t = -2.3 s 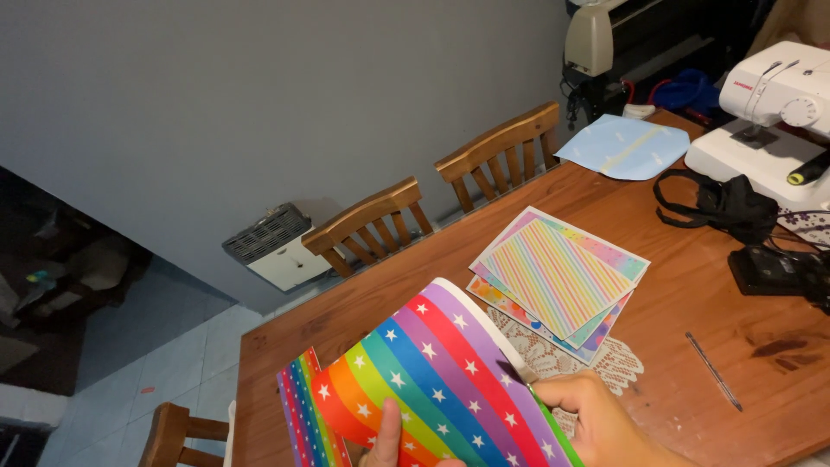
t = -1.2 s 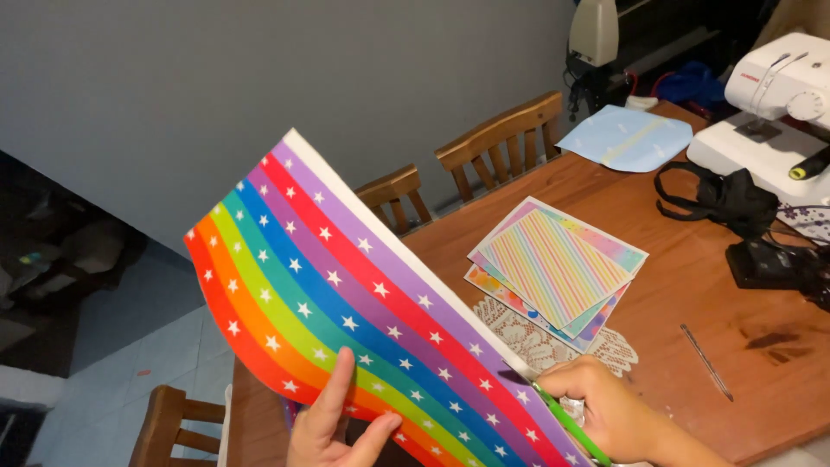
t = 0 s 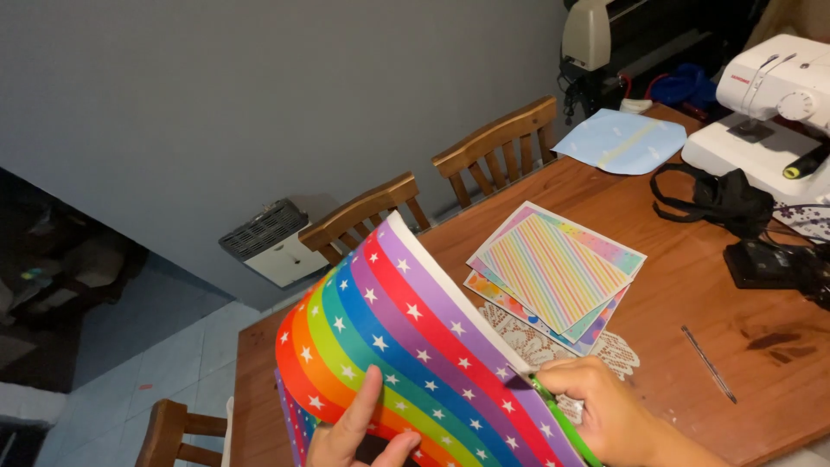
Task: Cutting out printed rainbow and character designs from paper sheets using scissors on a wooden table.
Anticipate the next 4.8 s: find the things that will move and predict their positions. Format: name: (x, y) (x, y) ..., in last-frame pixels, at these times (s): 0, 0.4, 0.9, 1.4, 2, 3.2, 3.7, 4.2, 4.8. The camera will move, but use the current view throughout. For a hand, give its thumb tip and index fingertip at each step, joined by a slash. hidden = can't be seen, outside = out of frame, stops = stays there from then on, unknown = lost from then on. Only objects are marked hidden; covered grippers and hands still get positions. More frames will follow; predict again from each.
rainbow star-patterned strip: (402, 363) (410, 360) (421, 361) (429, 359) (424, 364) (366, 380) (364, 367) (380, 362) (401, 360)
green-handled scissors: (546, 397) (545, 392) (541, 382) (542, 381) (535, 382) (539, 395) (537, 391) (538, 387) (542, 383)
left hand: (411, 442)/(375, 370) (415, 441)/(384, 373) (424, 447)/(396, 373) (423, 430)/(394, 376) (404, 448)/(348, 388) (367, 424)/(395, 418) (372, 422)/(388, 392) (397, 441)/(389, 390) (408, 386)/(434, 389)
right hand: (518, 419)/(506, 405) (522, 420)/(533, 413) (522, 408)/(535, 410) (522, 407)/(537, 408) (527, 404)/(555, 405) (518, 419)/(556, 417) (514, 423)/(542, 422) (512, 418)/(534, 418) (519, 413)/(546, 406)

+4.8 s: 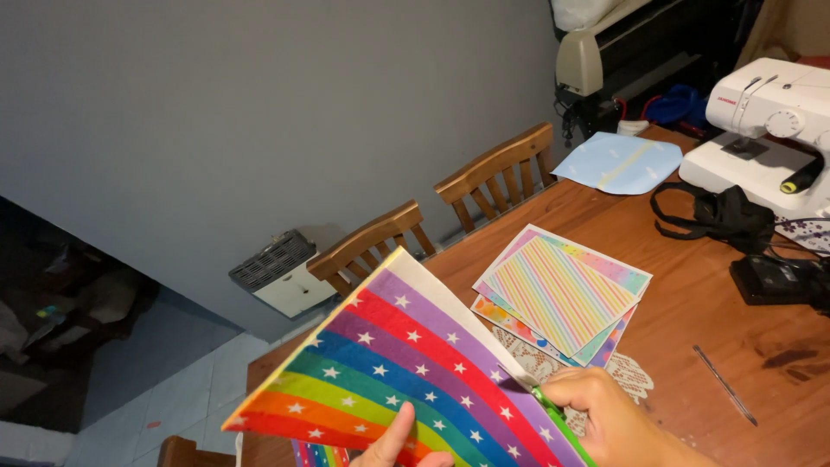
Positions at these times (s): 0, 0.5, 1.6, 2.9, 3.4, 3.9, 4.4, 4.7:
rainbow star-patterned strip: (405, 383) (414, 388) (432, 386) hidden (449, 408) (457, 412) (465, 417) (467, 418)
left hand: (412, 409)/(438, 412) (419, 403)/(476, 419) (438, 413)/(464, 405) unknown
right hand: (520, 431)/(548, 425) (515, 445)/(517, 427) (513, 429)/(519, 423) (535, 423)/(545, 428) (510, 449)/(510, 431) (514, 452)/(509, 425) (510, 444)/(518, 426) (522, 425)/(542, 429)

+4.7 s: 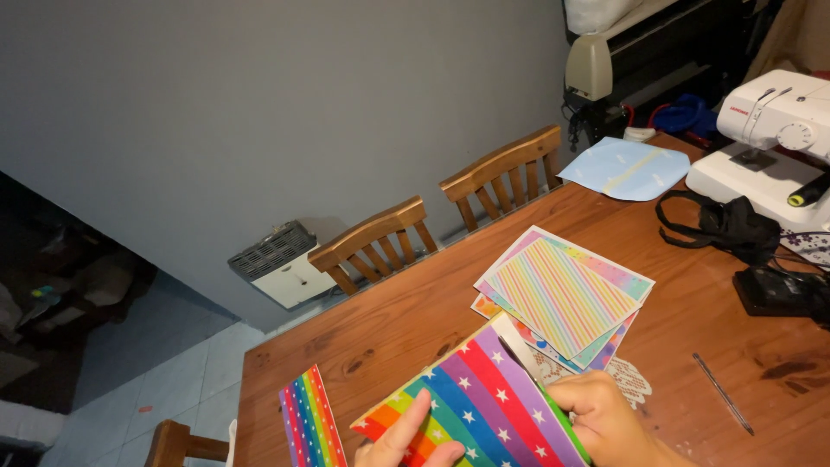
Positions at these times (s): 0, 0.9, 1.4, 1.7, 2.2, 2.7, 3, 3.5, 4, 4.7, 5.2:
rainbow star-patterned strip: (469, 413) (485, 419) (483, 427) (394, 399) (470, 428) (401, 390) (220, 434) outside outside (331, 454) (314, 452)
green-handled scissors: (545, 393) (554, 393) (552, 385) (538, 398) (474, 339) (468, 321) (463, 382) (581, 450) (463, 408) outside (608, 312)
left hand: (454, 456)/(426, 388) (470, 463)/(441, 395) (472, 466)/(449, 400) (349, 394)/(296, 361) outside/(409, 431) (317, 431)/(300, 401) (202, 431)/(177, 401) (294, 427)/(283, 411) (396, 439)/(376, 415) (358, 447)/(341, 425) outside/(391, 456)
right hand: (526, 421)/(544, 427) (526, 425)/(542, 419) (528, 407)/(559, 421) (532, 463)/(505, 410) (470, 386)/(461, 347) (454, 369)/(453, 336) (451, 412)/(461, 381) outside/(599, 447) (468, 423)/(471, 412) outside (610, 319)/(619, 311)

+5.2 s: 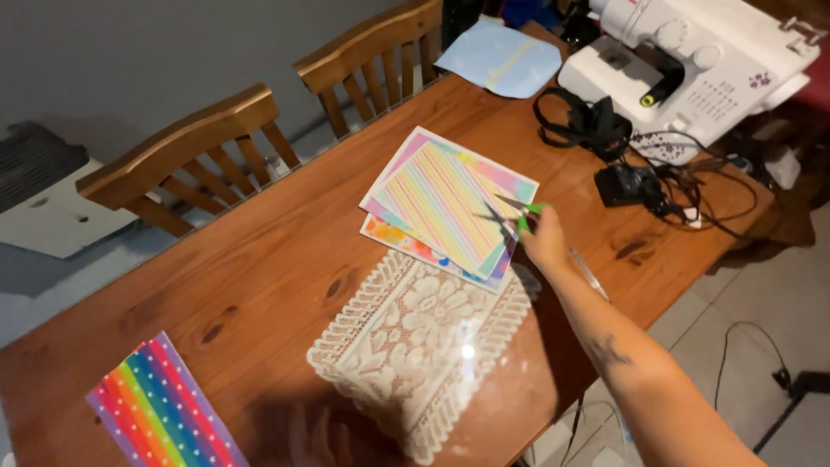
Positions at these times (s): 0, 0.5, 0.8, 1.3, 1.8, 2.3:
green-handled scissors: (519, 214) (477, 201) (514, 229) (520, 219) (507, 192) (428, 287)
pastel diagonal-striped sheet: (444, 205) (438, 199) (431, 333) (359, 326) (352, 328) (223, 432)
left hand: (320, 433)/(300, 409) (398, 414)/(401, 405) (384, 392)/(423, 342) (375, 418)/(342, 393) (391, 440)/(381, 414) outside/(214, 465)
right hand: (521, 221)/(529, 211) (479, 213)/(480, 199) (461, 263)/(481, 234) (470, 237)/(480, 206) (452, 226)/(467, 182) (404, 344)/(379, 304)

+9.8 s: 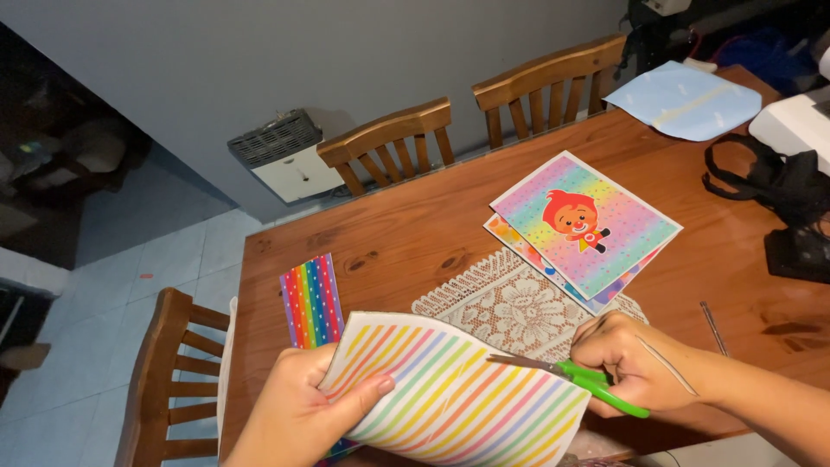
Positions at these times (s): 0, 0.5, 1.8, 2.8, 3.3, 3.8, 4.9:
green-handled scissors: (571, 374) (579, 380) (577, 369) (573, 361) (568, 358) (568, 359) (561, 358)
pastel diagonal-striped sheet: (451, 393) (452, 395) (465, 397) (491, 392) (507, 392) (518, 398) (538, 406)
left hand: (391, 380)/(379, 390) (391, 380)/(376, 394) (400, 388)/(389, 393) (421, 384)/(410, 390) (432, 384)/(431, 380) (445, 389)/(445, 383) (460, 371)/(425, 399)
right hand: (570, 390)/(618, 374) (583, 392)/(620, 380) (575, 387)/(624, 373) (574, 365)/(621, 361) (564, 367)/(618, 362) (576, 365)/(618, 362) (562, 368)/(612, 364)

